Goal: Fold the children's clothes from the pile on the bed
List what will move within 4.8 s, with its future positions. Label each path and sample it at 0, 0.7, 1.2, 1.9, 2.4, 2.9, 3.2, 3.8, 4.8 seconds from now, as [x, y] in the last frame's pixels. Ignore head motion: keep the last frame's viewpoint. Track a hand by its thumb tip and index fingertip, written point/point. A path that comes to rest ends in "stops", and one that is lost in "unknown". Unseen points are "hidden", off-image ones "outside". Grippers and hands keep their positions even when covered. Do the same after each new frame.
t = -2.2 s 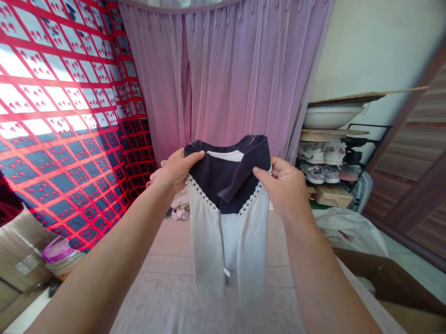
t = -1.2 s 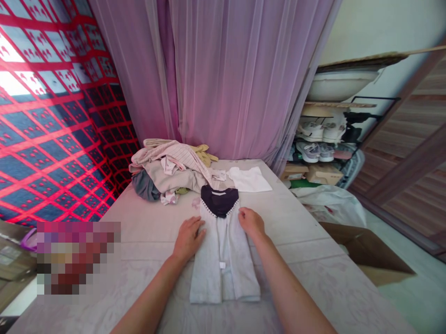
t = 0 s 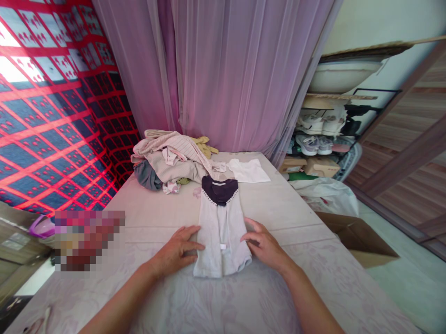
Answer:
white and navy child's shirt: [222, 226] [222, 205] [222, 204] [219, 208] [218, 207] [239, 189] [216, 207] [211, 214] [204, 238]
left hand: [195, 257]/[204, 250] [202, 214]/[201, 206] [207, 223]/[211, 221] [202, 199]/[196, 196] [202, 208]/[197, 196] [187, 202]/[187, 197] [188, 213]/[186, 212] [188, 210]/[188, 205] [177, 220]/[180, 220]
right hand: [248, 242]/[240, 243] [246, 217]/[245, 210] [247, 221]/[242, 222] [237, 197]/[240, 195] [231, 201]/[232, 202] [207, 184]/[210, 181] [236, 194]/[236, 193] [231, 211]/[233, 215] [233, 208]/[231, 210]

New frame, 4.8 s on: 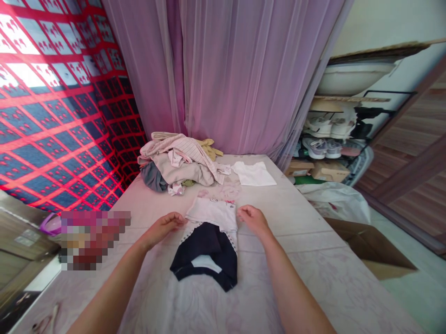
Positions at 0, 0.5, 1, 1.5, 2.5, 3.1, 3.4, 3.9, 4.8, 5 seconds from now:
left hand: [182, 222]/[185, 221] [184, 222]/[194, 210] [193, 210]/[198, 206] [195, 224]/[196, 220] [200, 204]/[200, 200] [203, 213]/[206, 204] [202, 219]/[204, 214] [215, 228]/[216, 228] [197, 225]/[197, 219] [200, 226]/[199, 220]
right hand: [239, 211]/[237, 213] [230, 232]/[225, 221] [229, 213]/[227, 212] [228, 231]/[223, 228] [235, 201]/[236, 196] [227, 214]/[230, 202] [231, 219]/[233, 207] [220, 221]/[218, 220] [225, 228]/[228, 221] [227, 228]/[228, 224]

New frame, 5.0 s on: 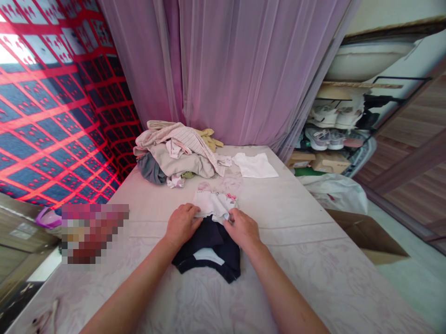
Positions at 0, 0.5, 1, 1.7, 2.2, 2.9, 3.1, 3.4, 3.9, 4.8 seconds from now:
left hand: [201, 219]/[199, 213] [213, 222]/[212, 221] [195, 219]/[197, 215] [197, 215]/[195, 218] [192, 205]/[193, 208] [191, 214]/[192, 216] [195, 204]/[193, 208] [196, 200]/[194, 202] [199, 217]/[194, 200] [193, 213]/[198, 205]
right hand: [228, 221]/[229, 217] [239, 222]/[232, 220] [216, 220]/[211, 221] [213, 216]/[210, 217] [207, 215]/[205, 215] [216, 220]/[211, 218] [218, 222]/[214, 213] [219, 221]/[212, 218] [213, 220]/[209, 213] [212, 216]/[206, 212]

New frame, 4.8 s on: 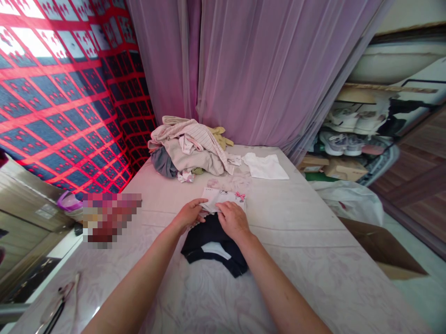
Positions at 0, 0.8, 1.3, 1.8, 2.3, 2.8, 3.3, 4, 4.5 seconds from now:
left hand: [202, 207]/[207, 200] [204, 196]/[203, 198] [204, 193]/[203, 192] [216, 207]/[218, 196] [195, 221]/[205, 214] [188, 233]/[201, 233] [190, 229]/[207, 218] [205, 197]/[201, 199] [204, 199]/[202, 194]
right hand: [220, 211]/[214, 207] [217, 216]/[215, 216] [217, 217]/[215, 219] [227, 206]/[226, 195] [250, 234]/[233, 223] [250, 250]/[234, 243] [246, 231]/[233, 226] [213, 217]/[209, 213] [215, 217]/[211, 214]

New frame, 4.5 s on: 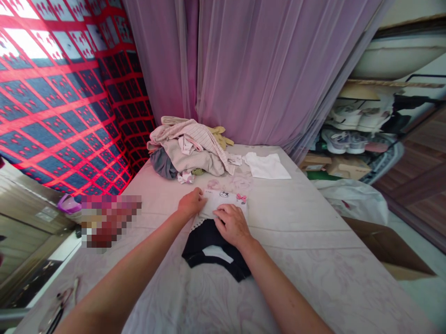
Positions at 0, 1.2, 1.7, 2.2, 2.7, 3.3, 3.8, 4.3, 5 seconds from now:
white and navy child's shirt: [217, 232] [226, 206] [225, 211] [229, 215] [227, 216] [227, 216] [228, 217] [232, 223] [233, 240]
left hand: [205, 201]/[202, 196] [204, 196]/[206, 199] [205, 200]/[201, 195] [205, 212]/[203, 208] [208, 208]/[205, 205] [201, 210]/[202, 200] [207, 210]/[203, 201] [212, 224]/[212, 227] [206, 205]/[203, 207]
right hand: [216, 219]/[211, 216] [250, 207]/[246, 212] [246, 212]/[249, 201] [250, 209]/[251, 210] [250, 214]/[248, 209] [251, 212]/[253, 201] [248, 213]/[252, 202] [263, 230]/[257, 230] [247, 203]/[247, 208]

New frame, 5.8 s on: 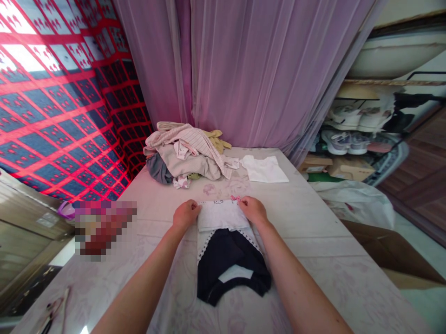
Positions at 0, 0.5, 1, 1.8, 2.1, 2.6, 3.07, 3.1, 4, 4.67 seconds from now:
white and navy child's shirt: [228, 245] [228, 245] [228, 245] [229, 244] [228, 244] [228, 244] [225, 218] [223, 214] [222, 218] [224, 218]
left hand: [199, 207]/[197, 210] [200, 206]/[196, 202] [218, 218]/[217, 204] [211, 228]/[211, 213] [199, 241]/[210, 236] [199, 260]/[207, 260] [205, 216]/[203, 216] [204, 211]/[203, 211] [221, 217]/[213, 201] [203, 211]/[200, 203]
right hand: [239, 202]/[240, 205] [240, 199]/[240, 198] [223, 213]/[221, 202] [239, 221]/[235, 210] [258, 238]/[245, 227] [264, 252]/[251, 250] [247, 211]/[242, 212] [246, 208]/[241, 209] [226, 213]/[229, 199] [248, 207]/[246, 203]

